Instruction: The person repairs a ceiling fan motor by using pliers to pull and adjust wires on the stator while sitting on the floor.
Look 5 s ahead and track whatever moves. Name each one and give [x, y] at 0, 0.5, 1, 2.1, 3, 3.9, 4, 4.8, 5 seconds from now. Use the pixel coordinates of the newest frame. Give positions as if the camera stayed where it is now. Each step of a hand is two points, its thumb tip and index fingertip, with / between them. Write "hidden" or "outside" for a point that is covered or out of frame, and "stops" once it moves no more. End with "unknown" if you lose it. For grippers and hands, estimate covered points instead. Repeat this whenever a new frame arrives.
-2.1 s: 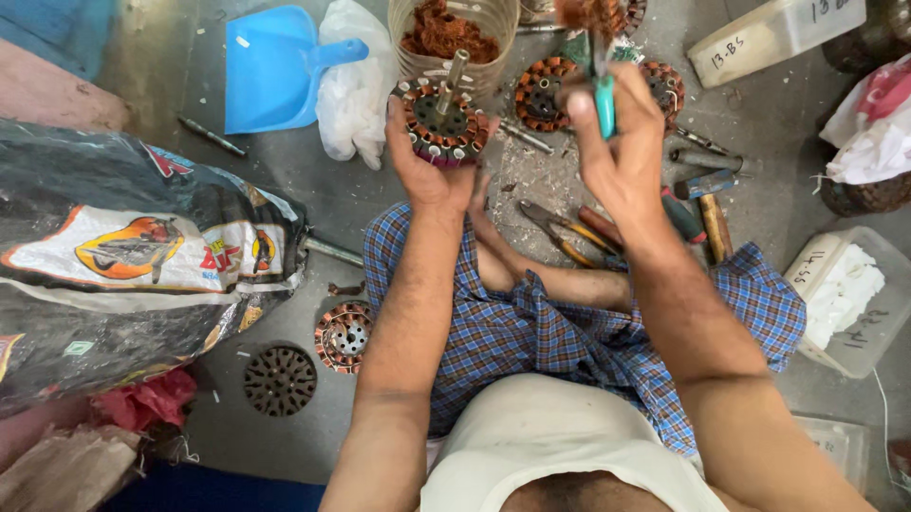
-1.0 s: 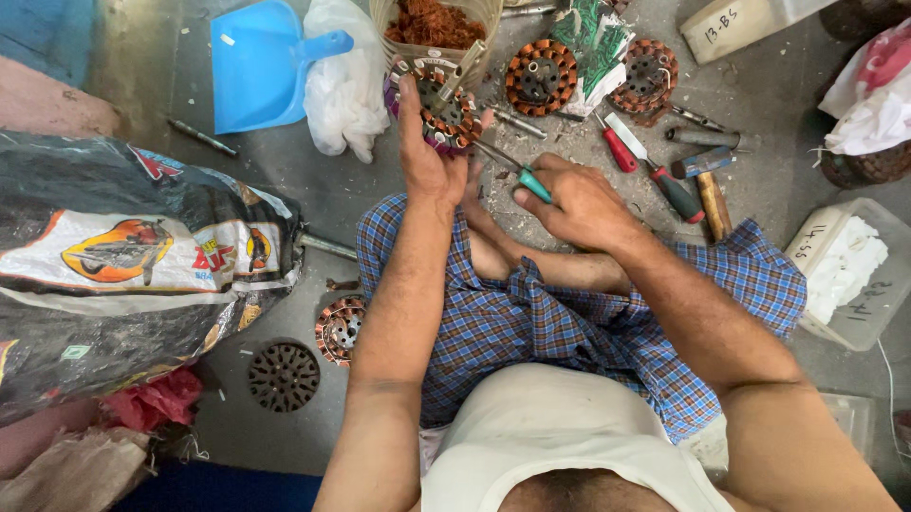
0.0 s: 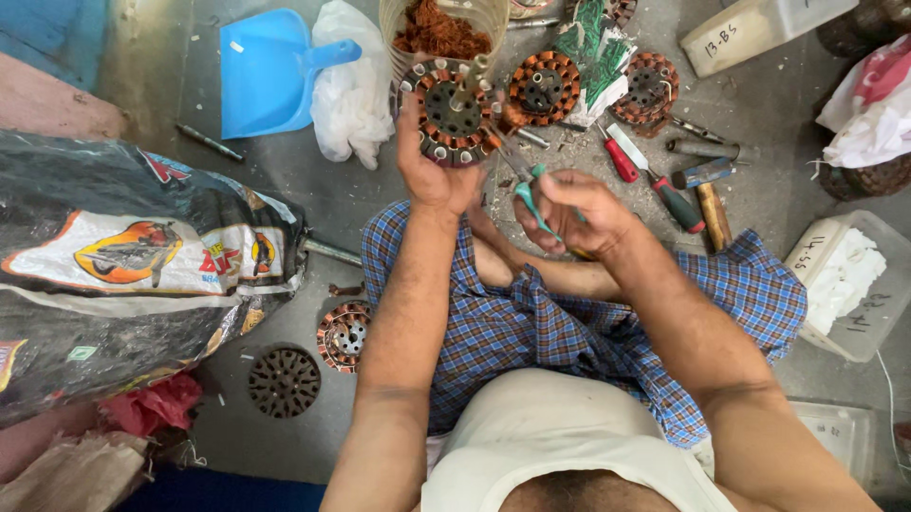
fan stator with purple rim and steel shaft: [450, 112] [446, 116] [448, 121] [457, 116] [418, 132] [426, 134] [419, 132] [467, 127] [468, 126]
teal-handled needle-nose pliers: [525, 178] [540, 20] [549, 150] [528, 169] [571, 103] [739, 366] [672, 321] [607, 182] [607, 182]
yellow-handled pliers: [576, 250] [576, 250] [576, 250] [576, 250] [576, 250] [576, 250] [568, 241] [549, 220] [541, 220]
left hand: [404, 99]/[437, 64] [387, 100]/[423, 69] [381, 103]/[439, 69] [412, 96]/[435, 65] [358, 112]/[388, 93] [367, 107]/[397, 89] [366, 107]/[394, 87] [418, 107]/[466, 88] [414, 102]/[471, 87]
right hand: [544, 179]/[540, 214] [557, 66]/[559, 45] [570, 177]/[560, 146] [518, 187]/[535, 200] [557, 135]/[543, 139] [581, 348]/[567, 313] [644, 372]/[602, 327] [567, 240]/[582, 209] [552, 243]/[562, 227]

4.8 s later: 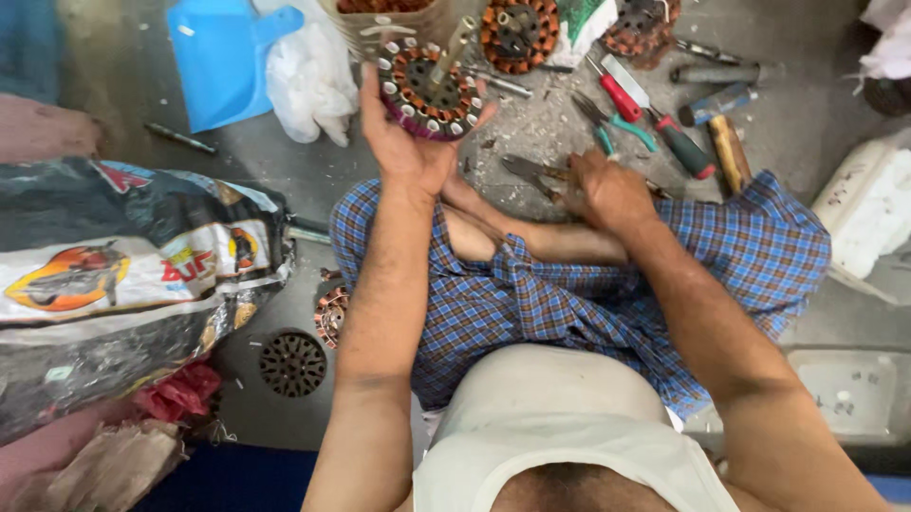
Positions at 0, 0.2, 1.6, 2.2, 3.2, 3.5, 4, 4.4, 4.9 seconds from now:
fan stator with purple rim and steel shaft: [430, 91] [429, 90] [493, 102] [503, 111] [503, 112] [501, 99] [503, 95] [510, 105] [514, 107]
yellow-handled pliers: [548, 176] [542, 177] [542, 148] [546, 149] [529, 163] [535, 149] [546, 147] [546, 148] [544, 155]
left hand: [368, 76]/[422, 44] [364, 72]/[427, 43] [494, 117]/[483, 94] [498, 134]/[502, 95] [490, 130]/[497, 94] [491, 124]/[493, 85] [499, 122]/[493, 87] [502, 126]/[503, 90] [501, 129]/[512, 92]
right hand: [569, 198]/[583, 161] [555, 201]/[565, 182] [536, 168]/[542, 172] [542, 168]/[547, 168] [516, 174]/[536, 165] [518, 163]/[546, 160] [540, 167]/[558, 169] [539, 168]/[558, 166] [528, 166]/[549, 149]

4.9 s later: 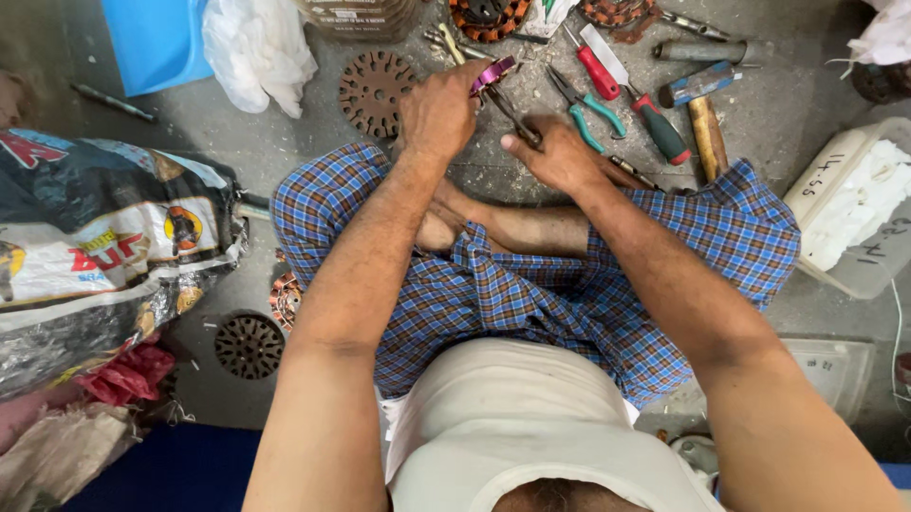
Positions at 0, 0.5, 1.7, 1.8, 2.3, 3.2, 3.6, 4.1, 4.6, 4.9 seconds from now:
yellow-handled pliers: [524, 131] [521, 125] [528, 126] [530, 128] [531, 126] [535, 129] [529, 129] [532, 126] stops
left hand: [475, 102]/[487, 58] [475, 100]/[475, 49] [481, 100]/[483, 66] [483, 96]/[485, 64] [480, 99]/[483, 65] [489, 109]/[484, 73] stops
right hand: [505, 143]/[530, 123] [498, 141]/[532, 130] [516, 146]/[532, 138] [515, 145]/[538, 124] [513, 146]/[540, 139] [523, 145]/[543, 143] [503, 147]/[535, 140] [512, 146]/[546, 126] [528, 146]/[554, 148] [521, 147]/[551, 150]

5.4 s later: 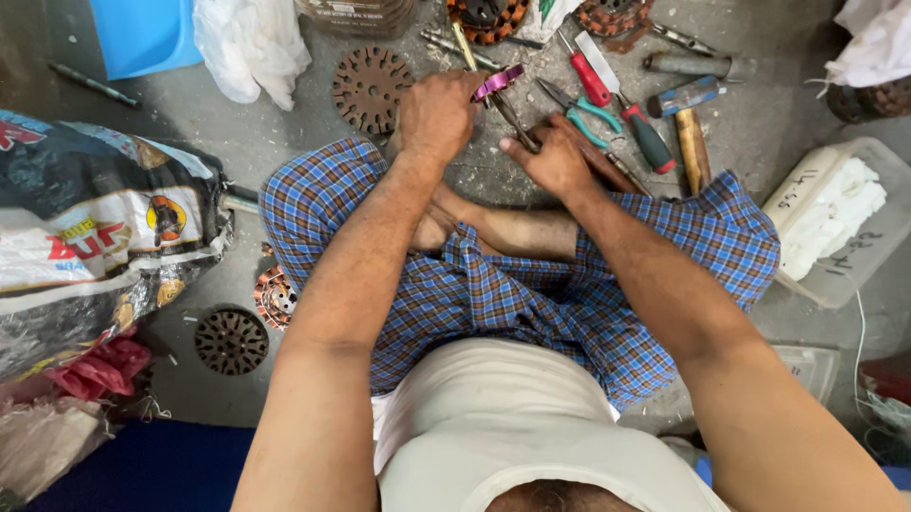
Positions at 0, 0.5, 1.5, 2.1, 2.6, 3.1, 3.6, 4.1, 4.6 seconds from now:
right hand: [504, 147]/[529, 142] [499, 143]/[531, 132] [511, 143]/[531, 131] [503, 148]/[530, 140] [523, 154]/[532, 148] [515, 143]/[534, 138] [508, 143]/[535, 138] [518, 148]/[544, 154] [526, 151]/[540, 149]

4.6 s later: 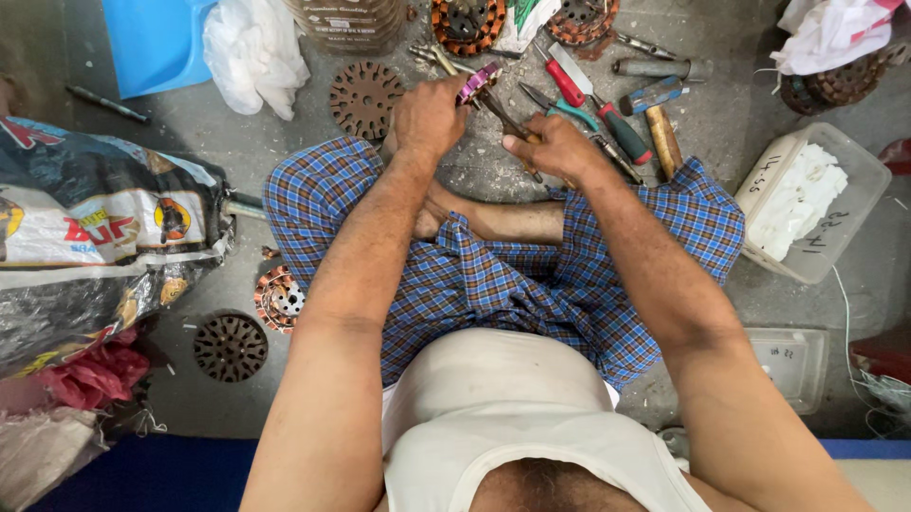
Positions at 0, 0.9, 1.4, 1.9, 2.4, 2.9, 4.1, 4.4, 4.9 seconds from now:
left hand: [467, 113]/[464, 77] [458, 104]/[474, 78] [465, 101]/[458, 78] [464, 106]/[457, 81] [466, 109]/[466, 85] [453, 100]/[461, 83] [467, 112]/[461, 90] stops
right hand: [506, 145]/[519, 145] [488, 159]/[514, 139] [503, 131]/[525, 135] [504, 151]/[511, 141] [497, 140]/[515, 126] [487, 148]/[511, 141] [503, 144]/[518, 151] [503, 145]/[515, 139] [501, 139]/[524, 137]

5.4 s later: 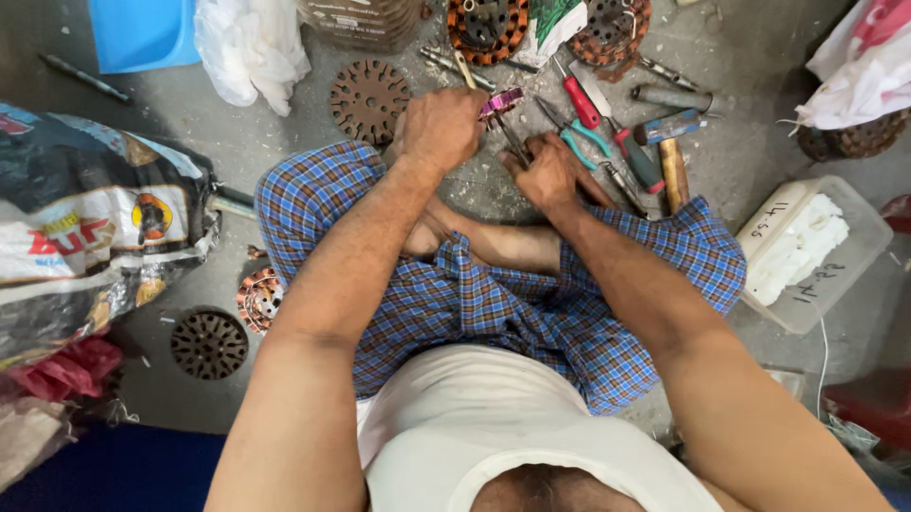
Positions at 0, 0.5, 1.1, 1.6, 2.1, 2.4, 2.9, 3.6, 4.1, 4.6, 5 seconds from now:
fan stator with purple rim and steel shaft: [498, 104] [492, 102] [498, 96] [501, 106] [503, 95] [485, 92] [488, 89] [494, 90] [499, 94] [489, 90] [481, 91]
left hand: [479, 125]/[476, 105] [485, 122]/[472, 97] [487, 118]/[474, 100] [490, 125]/[478, 107] [472, 113]/[469, 102] [478, 119]/[468, 79] [475, 114]/[466, 90] [475, 116]/[469, 88] [476, 121]/[467, 100] [476, 119]/[470, 84] [464, 117]/[456, 93]
right hand: [499, 158]/[528, 146] [520, 163]/[535, 166] [521, 161]/[547, 164] [505, 158]/[529, 146] [492, 159]/[520, 155] [496, 163]/[527, 142] [516, 162]/[529, 166] [511, 164]/[525, 153] [499, 158]/[523, 143] [491, 156]/[519, 153] [504, 164]/[524, 160]

